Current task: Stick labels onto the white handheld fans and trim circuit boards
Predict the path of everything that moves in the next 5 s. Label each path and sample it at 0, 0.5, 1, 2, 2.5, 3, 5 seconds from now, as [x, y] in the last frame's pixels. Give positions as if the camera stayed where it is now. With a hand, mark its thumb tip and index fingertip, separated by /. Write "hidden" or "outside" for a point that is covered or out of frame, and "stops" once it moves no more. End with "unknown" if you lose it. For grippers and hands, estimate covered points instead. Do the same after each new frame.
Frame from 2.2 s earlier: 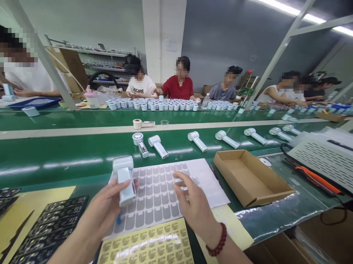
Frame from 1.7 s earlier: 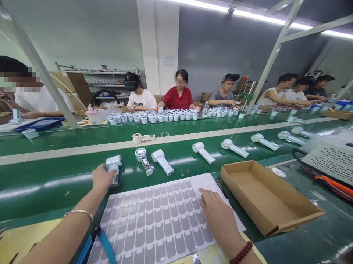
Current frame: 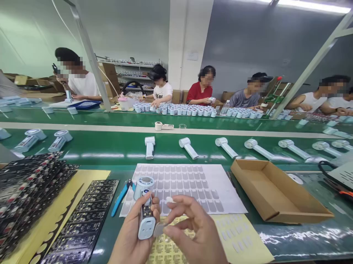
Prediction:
pale blue-white handheld fan: [146, 207] [142, 211] [144, 209] [158, 216] [162, 206] [160, 202] [153, 147]
pale blue-white handheld fan: [60, 140] [60, 140] [60, 140] [60, 140] [60, 140] [60, 140] [132, 130]
left hand: [149, 198]/[151, 195] [147, 197]/[146, 199] [148, 201]/[147, 202] [175, 222]/[165, 212] [159, 196]/[158, 194] [160, 195]/[160, 191] [138, 136]/[139, 134]
right hand: [168, 223]/[172, 201] [149, 230]/[154, 207] [145, 234]/[155, 202] [203, 228]/[205, 234] [164, 229]/[166, 233] [165, 221]/[168, 226] unknown

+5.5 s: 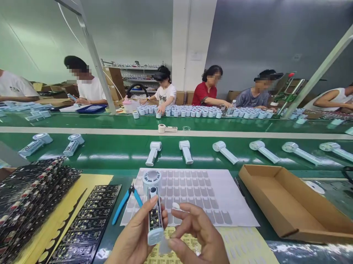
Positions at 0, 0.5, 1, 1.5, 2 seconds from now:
pale blue-white handheld fan: [154, 205] [146, 222] [145, 220] [159, 226] [164, 231]
left hand: [158, 200]/[159, 199] [154, 205]/[152, 209] [153, 205]/[150, 210] [168, 218]/[167, 216] [183, 235]/[172, 224]
right hand: [168, 239]/[176, 210] [153, 244]/[160, 214] [153, 243]/[157, 212] [189, 222]/[191, 201] [208, 245]/[206, 255]

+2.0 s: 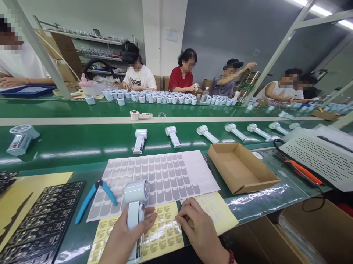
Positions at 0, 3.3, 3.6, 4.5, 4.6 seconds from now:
pale blue-white handheld fan: [136, 216] [106, 137] stops
pale blue-white handheld fan: [22, 139] [129, 175] [121, 200] [114, 208] [116, 209]
left hand: [156, 215]/[146, 208] [137, 177]/[142, 174] [134, 189]/[136, 188] [131, 192]/[126, 197] [133, 192]/[127, 197]

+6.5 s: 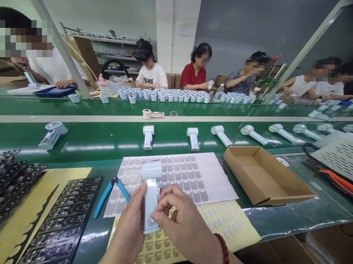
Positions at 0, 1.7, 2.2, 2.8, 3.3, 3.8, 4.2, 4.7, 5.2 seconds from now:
pale blue-white handheld fan: [151, 195] hidden [139, 139] stops
pale blue-white handheld fan: [53, 134] hidden [122, 152] [131, 211] [127, 213] [140, 215] [147, 218] [147, 216] [151, 208]
right hand: [154, 216]/[156, 220] [194, 158]/[191, 144] [196, 151]/[199, 143] [140, 235]/[144, 198] [136, 239]/[138, 202] [176, 207]/[180, 187] [196, 230]/[197, 236] [201, 253]/[205, 258] [154, 234]/[157, 238]

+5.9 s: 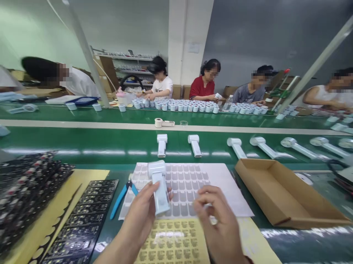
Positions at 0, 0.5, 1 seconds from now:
pale blue-white handheld fan: [159, 187] [142, 166] [127, 149]

